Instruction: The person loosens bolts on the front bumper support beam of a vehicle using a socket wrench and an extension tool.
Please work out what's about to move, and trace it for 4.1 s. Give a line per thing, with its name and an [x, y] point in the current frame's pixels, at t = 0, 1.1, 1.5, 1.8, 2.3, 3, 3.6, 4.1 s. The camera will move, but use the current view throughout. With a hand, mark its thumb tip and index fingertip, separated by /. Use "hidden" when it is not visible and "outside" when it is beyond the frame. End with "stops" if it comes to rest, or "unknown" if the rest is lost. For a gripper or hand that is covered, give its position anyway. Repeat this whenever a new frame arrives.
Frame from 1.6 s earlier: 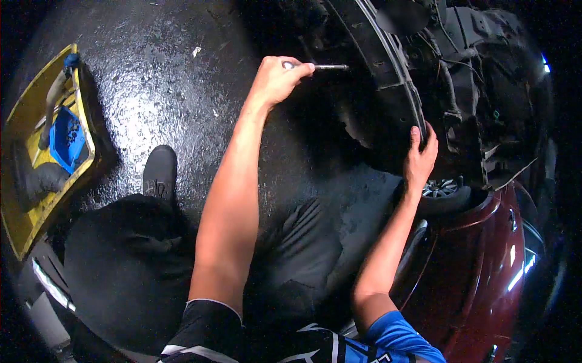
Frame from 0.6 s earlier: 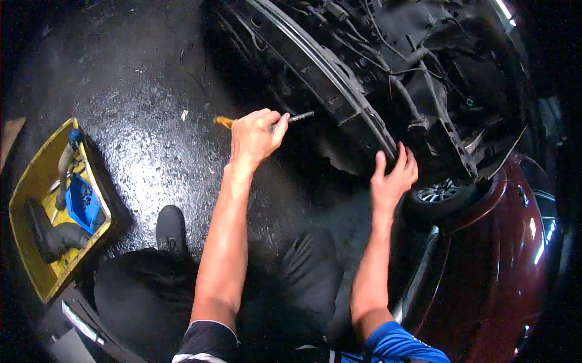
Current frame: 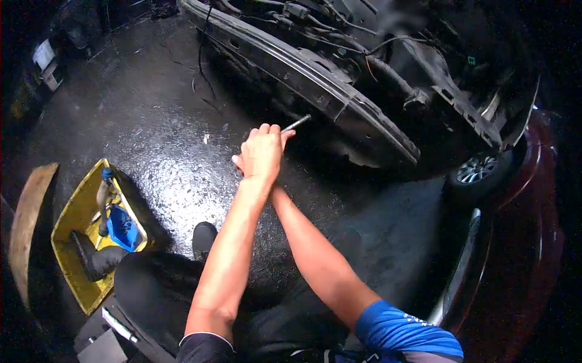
ratchet wrench with yellow handle: hidden [272, 176] [260, 175] [273, 182] [244, 138] [233, 141] [224, 144] hidden
metal extension bar with socket: [295, 124] [291, 128] [285, 127] [278, 131] [262, 123] [263, 113] [260, 109] [260, 108]
left hand: [292, 133]/[273, 137] [282, 141]/[271, 148] [270, 128]/[270, 138] [266, 127]/[274, 139] [255, 128]/[262, 137] [256, 111]/[256, 117] [245, 100]/[245, 105] [261, 111]/[251, 112]
right hand: [232, 165]/[237, 153] [266, 190]/[273, 202] [319, 150]/[320, 148] [385, 127]/[392, 121] [381, 125]/[390, 120] [381, 125]/[390, 120] [219, 154]/[226, 143] [214, 130]/[221, 143]

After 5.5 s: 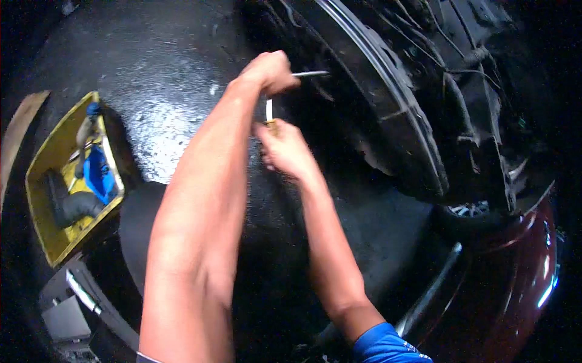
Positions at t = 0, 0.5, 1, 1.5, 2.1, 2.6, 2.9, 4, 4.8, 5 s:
ratchet wrench with yellow handle: [269, 112] [237, 81] [238, 81] [238, 67] [271, 128] [283, 95] [272, 135] [245, 103] [280, 131] [279, 128]
metal extension bar with socket: [306, 74] [296, 80] [299, 84] [299, 84] [298, 78] [306, 80] [306, 82] [305, 80] [293, 77] [292, 74]
left hand: [298, 80]/[282, 83] [298, 89]/[277, 80] [293, 93]/[281, 91] [298, 96]/[283, 86] [282, 55]/[281, 88] [294, 71]/[282, 93] [293, 66]/[291, 93] [295, 71]/[289, 89] [277, 69]/[295, 87] [278, 70]/[294, 80]
right hand: [256, 127]/[262, 140] [361, 135]/[366, 123] [425, 139]/[433, 137] [424, 139]/[433, 139] [427, 139]/[435, 139] [427, 140]/[436, 142] [427, 138]/[438, 140] [426, 136]/[435, 135] [429, 137]/[433, 137] [411, 126]/[421, 117]

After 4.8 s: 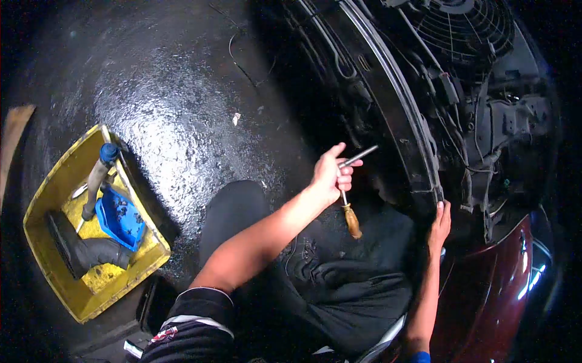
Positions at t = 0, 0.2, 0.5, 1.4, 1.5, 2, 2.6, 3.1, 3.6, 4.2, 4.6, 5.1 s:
ratchet wrench with yellow handle: [347, 206] [350, 207] [355, 199] [327, 191] [312, 183] [320, 180] [301, 187] [311, 199] [308, 200] [311, 195] [306, 193] [302, 191]
left hand: [344, 145]/[358, 165] [350, 151]/[360, 161] [354, 151]/[349, 140] [325, 163]/[328, 155] [340, 170]/[332, 157] [354, 165]/[346, 161] [354, 181]/[351, 172] [357, 176]/[352, 167] [360, 174]/[354, 163] [360, 163]/[355, 156] [359, 165]/[349, 160] [352, 160]/[347, 159]
right hand: [441, 204]/[442, 200] [436, 209]/[443, 200] [388, 158]/[365, 156] [372, 143]/[364, 145] [372, 144]/[364, 147] [379, 144]/[364, 143] [379, 143]/[372, 144] [378, 141]/[370, 143] [379, 145]/[373, 141] [385, 144]/[378, 136] [383, 141]/[376, 136] [384, 145]/[381, 136]

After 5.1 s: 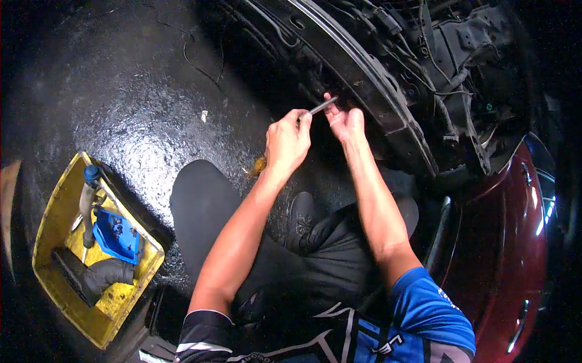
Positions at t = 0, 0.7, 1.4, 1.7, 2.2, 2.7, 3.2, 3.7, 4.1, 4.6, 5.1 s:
ratchet wrench with yellow handle: [267, 158] [295, 135] [287, 127] [265, 132] [246, 178] hidden hidden hidden [256, 180] [267, 168] [279, 154]
metal extension bar with socket: [319, 108] [322, 111] [314, 112] [300, 112] [273, 118] [247, 121] [234, 126] [287, 140] [303, 136] [298, 140] [313, 138]
left hand: [307, 114]/[305, 116] [308, 116]/[310, 125] [299, 116]/[301, 122] [278, 117]/[282, 125] [250, 131]/[257, 135] [232, 136]/[240, 141] [223, 136]/[234, 145] [264, 137]/[267, 145] [226, 126]/[257, 132] [246, 123]/[261, 128] [298, 147]/[291, 135]
right hand: [345, 97]/[340, 90] [351, 93]/[347, 85] [350, 94]/[347, 88] [347, 92]/[345, 87] [337, 97]/[333, 94] [181, 180]/[182, 172] [117, 213]/[116, 198] [296, 129]/[285, 130] [317, 129]/[313, 129] [309, 131]/[307, 133] [327, 125]/[321, 128]

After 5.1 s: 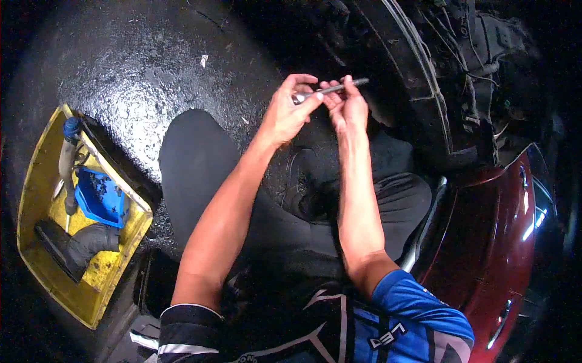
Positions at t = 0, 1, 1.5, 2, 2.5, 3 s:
ratchet wrench with yellow handle: [297, 100] [319, 105] [365, 146] [373, 147] [359, 147] [358, 110]
metal extension bar with socket: [336, 88] [378, 95] [381, 91] [391, 93] [380, 93] [379, 93]
left hand: [322, 95]/[313, 81] [370, 115]/[362, 106] [384, 107]/[379, 106] [388, 93]/[383, 103] [374, 98]/[368, 106] [372, 100]/[364, 105]
right hand: [350, 78]/[341, 80] [447, 109]/[442, 108] [451, 110]/[446, 113] [454, 115]/[452, 116] [458, 120]/[453, 123] [455, 118]/[455, 120]

